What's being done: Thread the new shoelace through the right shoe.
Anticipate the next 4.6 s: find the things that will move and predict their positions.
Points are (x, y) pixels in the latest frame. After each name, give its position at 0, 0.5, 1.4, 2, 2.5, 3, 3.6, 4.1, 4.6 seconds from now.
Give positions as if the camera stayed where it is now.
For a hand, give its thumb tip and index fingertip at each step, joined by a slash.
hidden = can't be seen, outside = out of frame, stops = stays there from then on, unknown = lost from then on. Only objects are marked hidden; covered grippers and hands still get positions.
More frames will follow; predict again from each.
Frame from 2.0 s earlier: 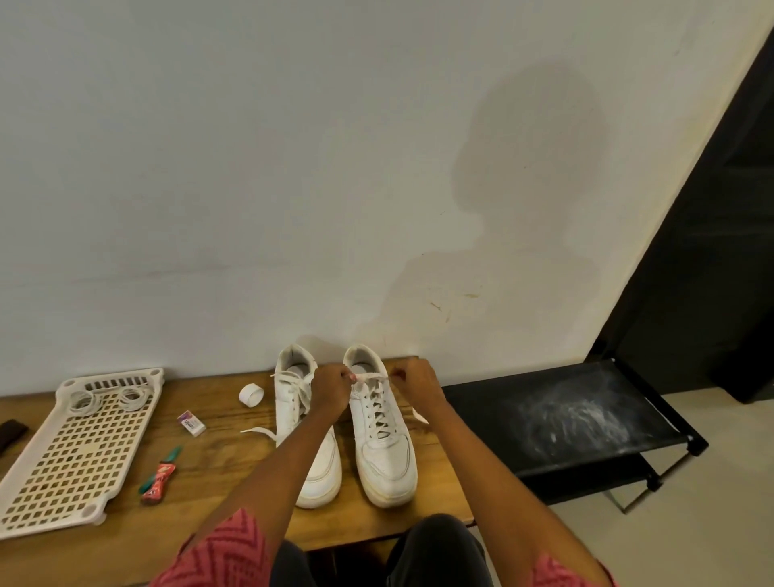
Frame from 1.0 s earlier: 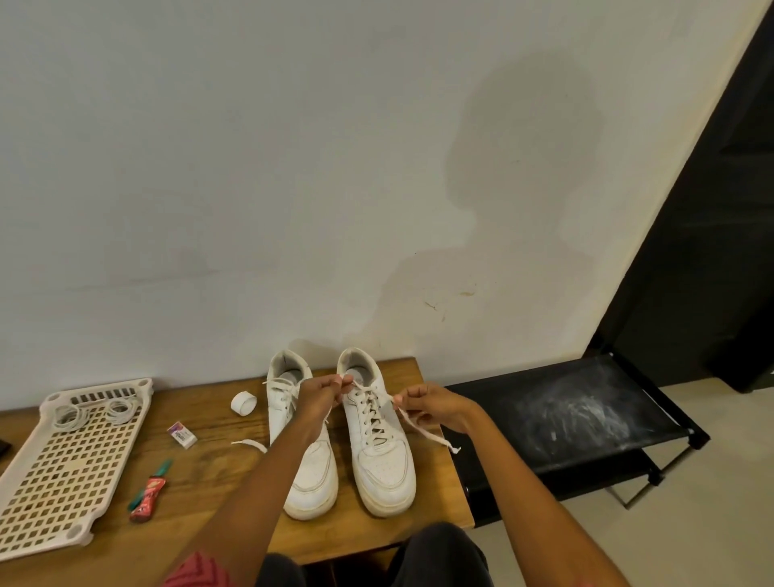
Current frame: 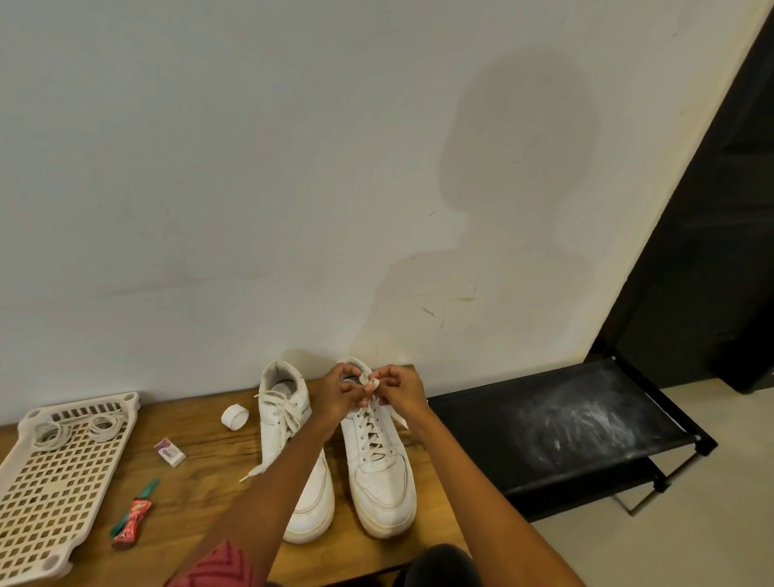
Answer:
white shoelace: (369, 397) (368, 403) (369, 406) (365, 404) (368, 412) (363, 413) (367, 414) (365, 410) (370, 416)
left hand: (373, 386)/(360, 378) (365, 398)/(362, 392) (370, 388)/(366, 392) (361, 390)/(361, 397) (349, 392)/(346, 395) (344, 390)/(342, 399) (329, 419)/(324, 434) (332, 390)/(336, 397) (351, 387)/(358, 393)
right hand: (375, 387)/(370, 379) (367, 383)/(369, 384) (376, 391)/(377, 383) (367, 392)/(368, 389) (390, 418)/(390, 416) (398, 425)/(396, 425) (403, 425)/(398, 413) (399, 412)/(398, 413) (391, 425)/(391, 426)

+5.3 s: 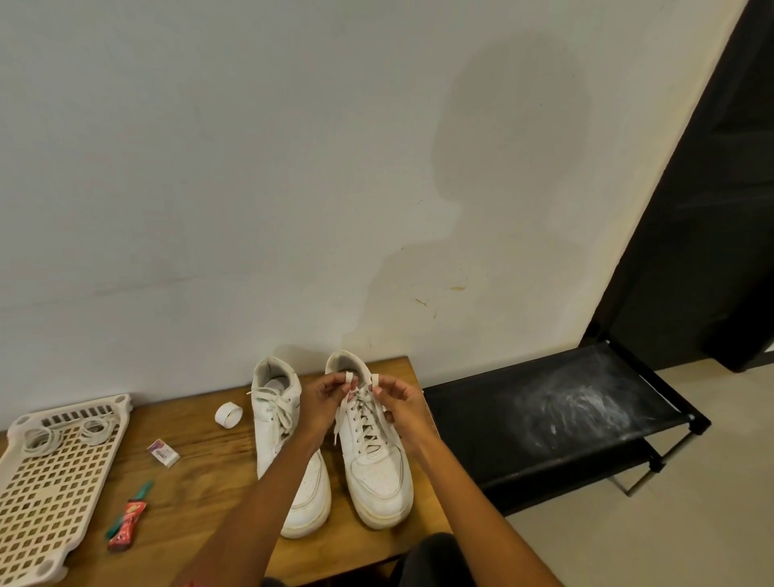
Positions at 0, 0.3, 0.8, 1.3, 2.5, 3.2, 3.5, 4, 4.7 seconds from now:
left hand: (348, 387)/(351, 378) (358, 387)/(351, 368) (365, 394)/(358, 385) (355, 390)/(353, 384) (359, 388)/(359, 387) (343, 397)/(339, 396) (360, 397)/(351, 397) (340, 403)/(336, 396) (267, 417)/(270, 388)
right hand: (372, 390)/(369, 382) (370, 379)/(374, 375) (364, 384)/(362, 381) (356, 390)/(353, 383) (359, 407)/(362, 392) (390, 406)/(392, 406) (381, 407)/(383, 404) (390, 417)/(391, 409) (332, 406)/(358, 373)

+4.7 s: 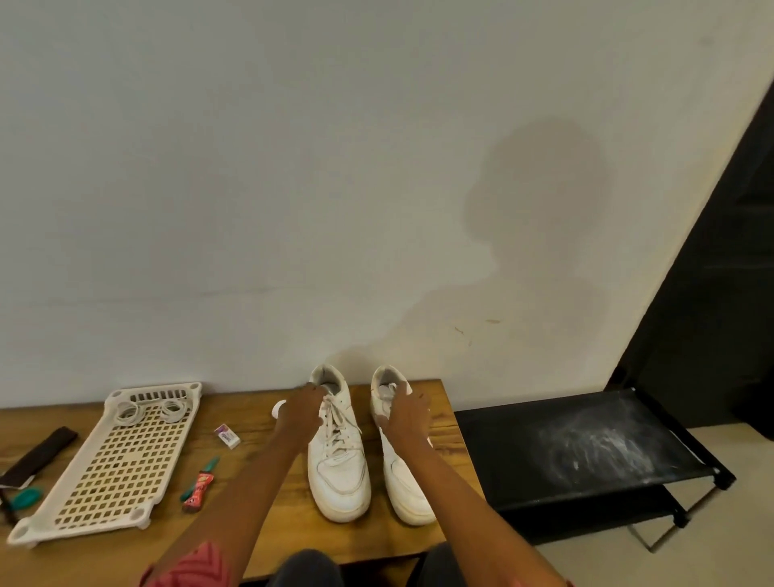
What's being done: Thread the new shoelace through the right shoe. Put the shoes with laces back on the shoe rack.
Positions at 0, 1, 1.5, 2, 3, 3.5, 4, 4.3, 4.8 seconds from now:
white sneaker: (403, 450) (366, 401) (370, 399) (371, 405) (350, 441) (478, 417) (494, 435) (500, 446) (509, 443)
white sneaker: (335, 445) (377, 456) (378, 455) (389, 459) (402, 443) (519, 424) (532, 435) (537, 443) (542, 426)
left hand: (323, 414)/(326, 390) (391, 436)/(372, 445) (335, 409)/(337, 407) (350, 437)/(347, 419) (383, 465)/(378, 461) (537, 452)/(525, 440) (542, 462)/(534, 451) (542, 479)/(532, 453) (439, 427)/(436, 424)
right hand: (378, 411)/(402, 386) (369, 398)/(356, 381) (358, 435)/(405, 419) (374, 452)/(401, 425) (399, 474)/(408, 459) (551, 440)/(550, 433) (562, 452)/(558, 442) (561, 472)/(562, 455) (474, 429)/(465, 418)

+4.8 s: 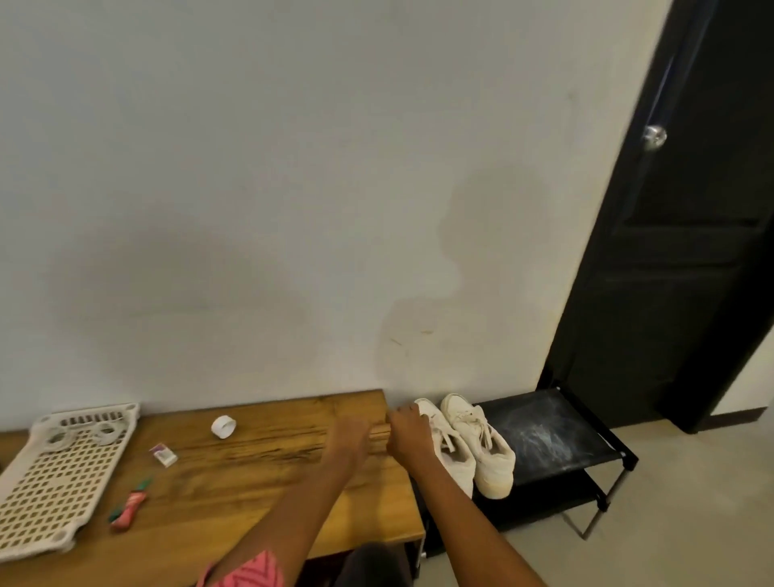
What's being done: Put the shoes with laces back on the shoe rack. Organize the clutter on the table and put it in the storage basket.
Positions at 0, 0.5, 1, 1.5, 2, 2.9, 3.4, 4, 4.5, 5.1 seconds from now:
red packet: (128, 510) (128, 510) (128, 510) (128, 510) (144, 519) (50, 531) stops
teal utility knife: (137, 493) (137, 493) (137, 493) (137, 493) (137, 493) (137, 493) (132, 512) (123, 471) (37, 478) (2, 556)
white tape roll: (224, 426) (224, 426) (224, 426) (224, 426) (224, 426) (224, 426) (224, 426) (224, 426) (201, 422) (59, 497)
left hand: (364, 428)/(364, 426) (162, 468)/(167, 460) (72, 574)/(77, 556) (99, 576)/(85, 536) (99, 580)/(82, 543) (97, 578)/(88, 537) (97, 571)/(83, 543) (126, 466)/(132, 478) (33, 484)/(26, 483) outside
right hand: (398, 428)/(391, 419) (230, 455)/(219, 439) (154, 519)/(144, 502) (122, 538)/(124, 506) (135, 524)/(139, 518) (60, 522)/(54, 521) (144, 509)/(141, 507) (154, 451)/(157, 449) (200, 421)/(204, 409) (55, 490)/(68, 485)

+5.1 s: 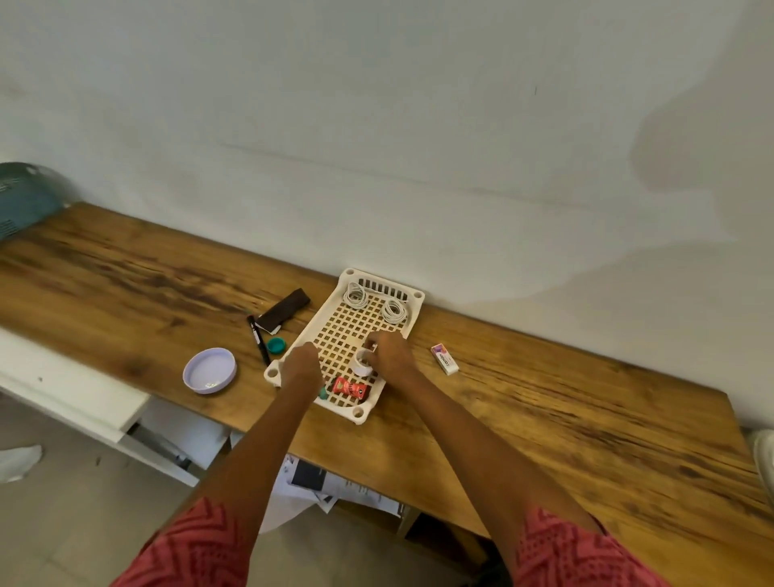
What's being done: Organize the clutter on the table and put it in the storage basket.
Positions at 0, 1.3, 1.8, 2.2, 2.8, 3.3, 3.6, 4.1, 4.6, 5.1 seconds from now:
white and pink eraser: (444, 358) (367, 325) (308, 371) (315, 381) stops
teal bottle cap: (276, 345) (276, 345) (276, 345) (276, 345) (274, 342) (305, 316) (372, 336) (380, 350) (361, 334) (321, 364)
black pen: (259, 340) (259, 340) (259, 340) (259, 340) (264, 339) (255, 323) (271, 308) (350, 337) (340, 346) (340, 346)
left hand: (320, 375)/(311, 354) (283, 356)/(275, 354) (279, 364)/(276, 357) (247, 345)/(249, 345) (258, 332)/(250, 332) (258, 334)/(249, 330) (268, 323)/(270, 316) (340, 333)/(346, 328) (332, 339)/(341, 323) (269, 325)/(263, 322)
right hand: (360, 353)/(367, 349) (363, 328)/(364, 322) (308, 378)/(310, 357) (279, 340)/(288, 335) (275, 349)/(285, 329) (297, 323)/(296, 305) (369, 345)/(365, 330) (378, 356)/(373, 333) (355, 344)/(353, 327) (331, 367)/(315, 348)

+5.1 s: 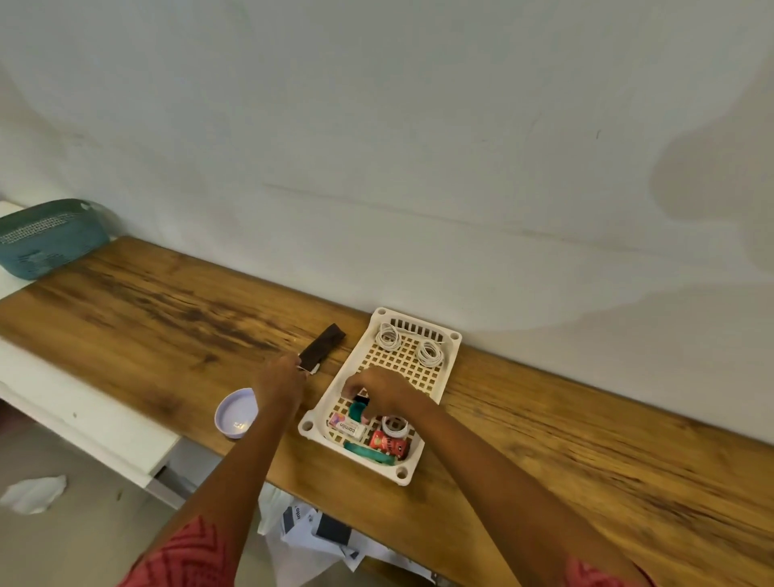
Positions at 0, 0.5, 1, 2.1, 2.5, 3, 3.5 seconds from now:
dark brown flat case: (322, 346) (320, 343) (393, 375) (420, 396) stops
lavender round lid: (238, 413) (238, 413) (238, 413) (307, 347) (405, 344) (403, 368) (395, 375)
left hand: (303, 366)/(297, 361) (313, 353)/(299, 351) (371, 374)/(370, 358) (332, 372)/(293, 329) (420, 365)/(387, 313) (384, 378)/(380, 374) (386, 383)/(372, 363)
right hand: (366, 412)/(349, 391) (378, 364)/(374, 351) (408, 371)/(408, 367) (368, 351)/(370, 342) (417, 351)/(417, 342) (421, 370)/(418, 350) (413, 358)/(410, 354)

